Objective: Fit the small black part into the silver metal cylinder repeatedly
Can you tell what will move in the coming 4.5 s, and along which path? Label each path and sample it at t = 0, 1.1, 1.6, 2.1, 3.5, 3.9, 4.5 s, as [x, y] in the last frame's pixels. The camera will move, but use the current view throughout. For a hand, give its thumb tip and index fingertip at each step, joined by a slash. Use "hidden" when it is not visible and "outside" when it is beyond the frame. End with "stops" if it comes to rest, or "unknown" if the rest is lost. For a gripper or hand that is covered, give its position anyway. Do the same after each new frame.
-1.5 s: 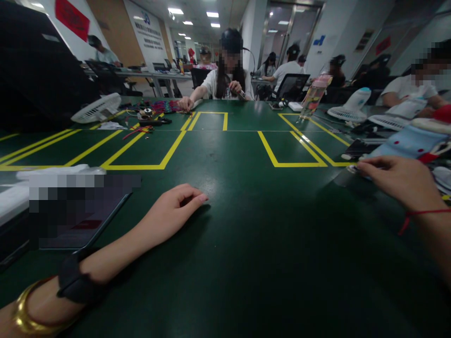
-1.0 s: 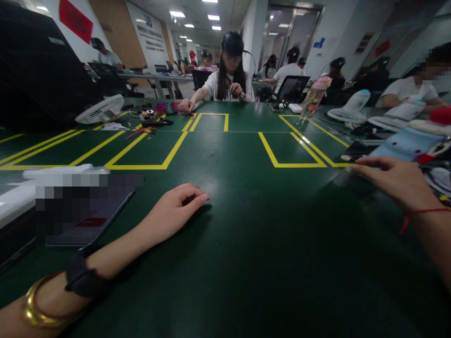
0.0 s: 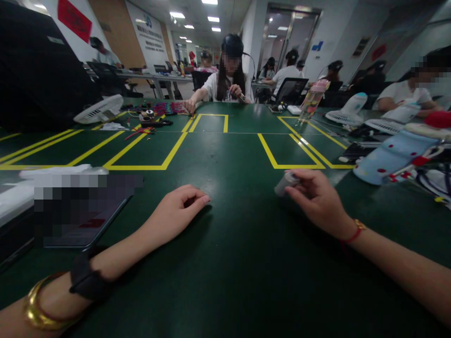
silver metal cylinder: [286, 184] [246, 200] [260, 192] [338, 179] [334, 179] [334, 179] [301, 182]
small black part: hidden [235, 187] [238, 208] [235, 207] hidden hidden hidden
left hand: [210, 198]/[209, 204] [237, 187]/[235, 188] [237, 207]/[237, 200] [205, 200]/[210, 201] stops
right hand: [292, 191]/[292, 173] [247, 215]/[246, 187] [261, 202]/[262, 178] [328, 184]/[346, 164] [340, 173]/[340, 174] [348, 177]/[351, 177] unknown

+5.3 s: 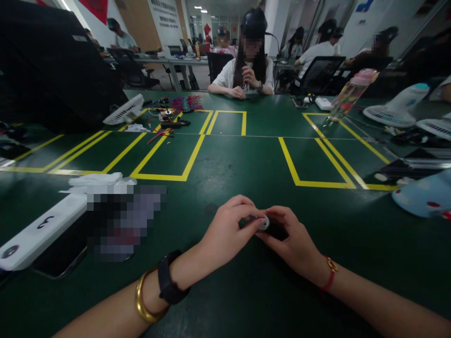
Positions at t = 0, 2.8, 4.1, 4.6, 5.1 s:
silver metal cylinder: [262, 224] [376, 212] [266, 225] [274, 227] [381, 209]
left hand: [263, 219]/[270, 216] [224, 216]/[229, 218] [261, 225]/[268, 218] [257, 225]/[257, 224] [237, 218]/[242, 217]

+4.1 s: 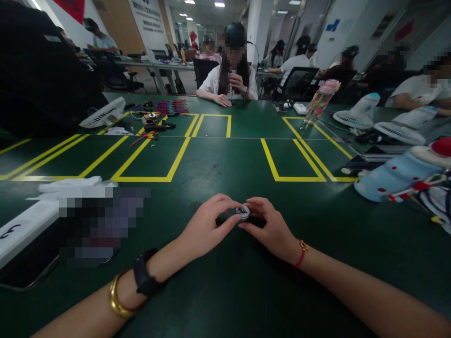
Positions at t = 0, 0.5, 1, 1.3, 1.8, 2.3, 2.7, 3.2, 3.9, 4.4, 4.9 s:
silver metal cylinder: [242, 213] [250, 215] [343, 197] [344, 197] [344, 197] [344, 197] [344, 197] [344, 198] [244, 213] [248, 213] [250, 214]
small black part: [240, 210] [242, 221] [239, 220] [239, 220] [288, 197] hidden hidden hidden hidden [250, 206] [241, 220]
left hand: [240, 215]/[247, 209] [238, 218]/[239, 217] [219, 212]/[225, 211] [220, 213]/[225, 213] [219, 213]/[223, 214] [218, 213]/[224, 214] [218, 213]/[223, 215] [218, 213]/[224, 215] [218, 213]/[223, 214] [245, 205]/[249, 205] [240, 220]/[241, 218]
right hand: [243, 226]/[246, 202] [250, 226]/[247, 207] [332, 200]/[344, 190] [299, 209]/[308, 188] [296, 201]/[291, 196] [357, 196]/[358, 192] [353, 197]/[359, 195] [346, 201]/[356, 188] [251, 223]/[247, 209] [247, 225]/[249, 200] [253, 221]/[251, 200]

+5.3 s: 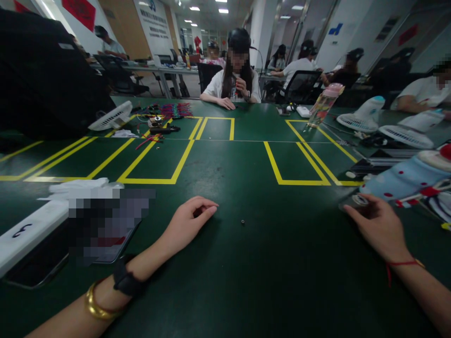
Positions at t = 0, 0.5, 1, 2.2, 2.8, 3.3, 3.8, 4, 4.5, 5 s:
silver metal cylinder: [354, 202] [354, 203] [354, 203] [354, 203] [250, 217] [252, 218] [264, 214] [328, 198] [353, 201] [353, 201]
small black part: [242, 223] hidden hidden hidden hidden [250, 205] [246, 219] [245, 222] [245, 222] hidden
left hand: [217, 209]/[219, 208] [218, 210]/[220, 212] [218, 211]/[220, 213] [216, 212]/[219, 214] [217, 213]/[219, 214] [246, 208]/[250, 208] [243, 220]/[246, 216] [223, 213]/[226, 207] [216, 210]/[218, 211] [217, 213]/[220, 214]
right hand: [344, 206]/[357, 194] [248, 225]/[245, 218] [361, 199]/[364, 198] [364, 203]/[366, 197] [256, 228]/[249, 211] [254, 229]/[252, 207] [269, 222]/[268, 203] [323, 206]/[331, 191] [274, 223]/[270, 207] [360, 194]/[361, 190]

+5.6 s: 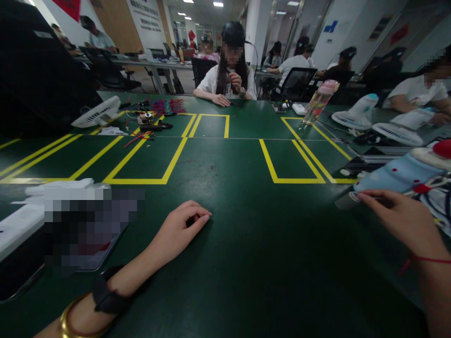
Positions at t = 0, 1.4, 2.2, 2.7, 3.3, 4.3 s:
silver metal cylinder: [347, 199] [349, 199] [251, 215] [251, 215] [326, 193] hidden
small black part: hidden hidden [250, 209] [239, 220] [239, 222] hidden
left hand: [209, 216]/[212, 218] [209, 217]/[213, 219] [247, 213]/[251, 206] [235, 219]/[237, 217] [213, 207]/[217, 203] [211, 209]/[216, 207]
right hand: [360, 197]/[363, 196] [341, 209]/[360, 194] [251, 231]/[255, 204] [252, 227]/[251, 207] [321, 200]/[331, 185] [335, 190]/[333, 184]

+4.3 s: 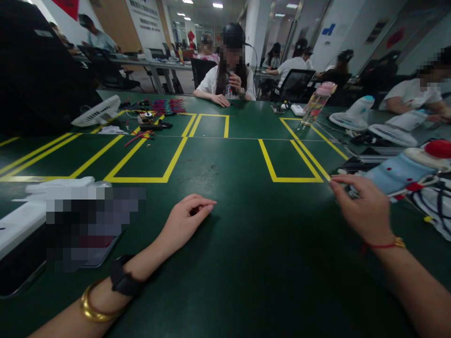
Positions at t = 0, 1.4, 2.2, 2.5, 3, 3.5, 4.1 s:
silver metal cylinder: hidden [347, 198] [247, 210] [248, 210] [250, 211] [344, 191] [352, 197]
small black part: hidden hidden hidden [246, 206] [242, 218] [240, 218] [238, 220]
left hand: [212, 206]/[217, 204] [212, 206]/[216, 205] [213, 206]/[217, 205] [242, 208]/[247, 202] [240, 216]/[240, 215] [207, 205]/[211, 201] [206, 206]/[209, 205]
right hand: [332, 188]/[330, 182] [358, 195]/[363, 195] [250, 221]/[248, 205] [249, 226]/[254, 197] [253, 223]/[251, 204] [334, 196]/[346, 185] [245, 223]/[242, 214]

